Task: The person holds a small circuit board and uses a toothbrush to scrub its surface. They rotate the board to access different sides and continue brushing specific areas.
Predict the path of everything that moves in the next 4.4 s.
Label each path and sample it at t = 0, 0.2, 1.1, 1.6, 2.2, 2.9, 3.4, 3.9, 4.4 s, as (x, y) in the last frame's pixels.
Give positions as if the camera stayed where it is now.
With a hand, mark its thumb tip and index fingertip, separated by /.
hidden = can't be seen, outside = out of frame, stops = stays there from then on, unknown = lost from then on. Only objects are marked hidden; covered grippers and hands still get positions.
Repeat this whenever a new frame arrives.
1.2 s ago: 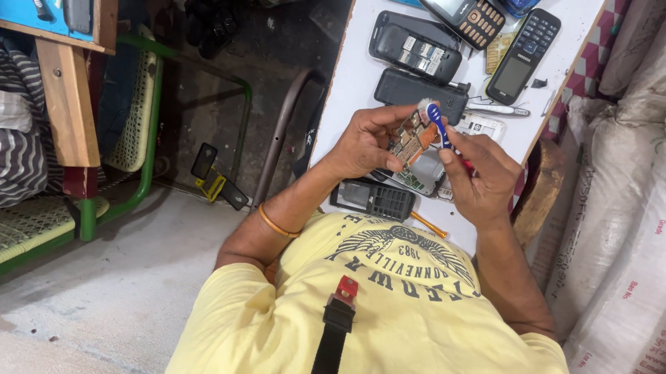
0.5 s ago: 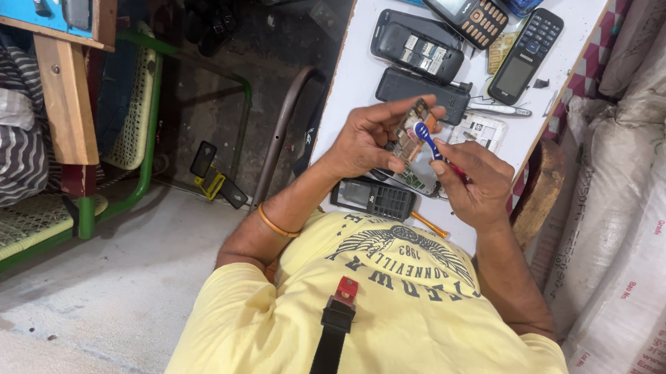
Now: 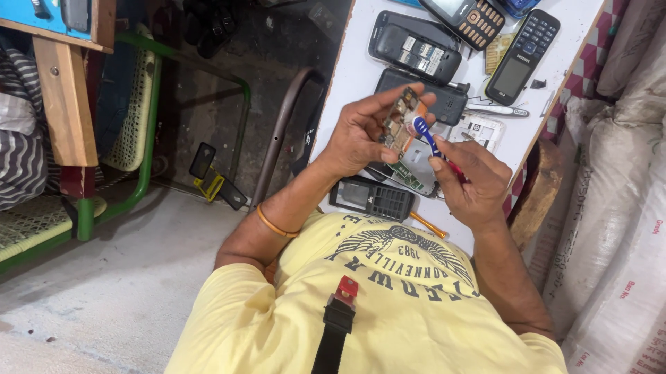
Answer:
small circuit board with copper patch: (403, 122) (396, 107) (398, 109) (395, 107) (411, 121) (403, 118) (387, 108) (410, 117) (434, 137)
blue and red toothbrush: (439, 154) (428, 162) (404, 170) (443, 152) (431, 152) (440, 150) (469, 131) (480, 125) (466, 124)
left hand: (396, 164)/(415, 86) (402, 155)/(400, 75) (368, 133)/(409, 75) (370, 80)/(428, 84) (394, 88)/(444, 115) (383, 84)/(438, 102) (361, 79)/(417, 83) (386, 86)/(425, 113) (412, 104)/(438, 138)
right hand: (431, 160)/(438, 139) (426, 168)/(429, 148) (406, 174)/(404, 158) (438, 160)/(447, 143) (428, 155)/(432, 142) (435, 153)/(440, 137) (467, 140)/(479, 118) (467, 141)/(463, 131) (446, 151)/(451, 147)

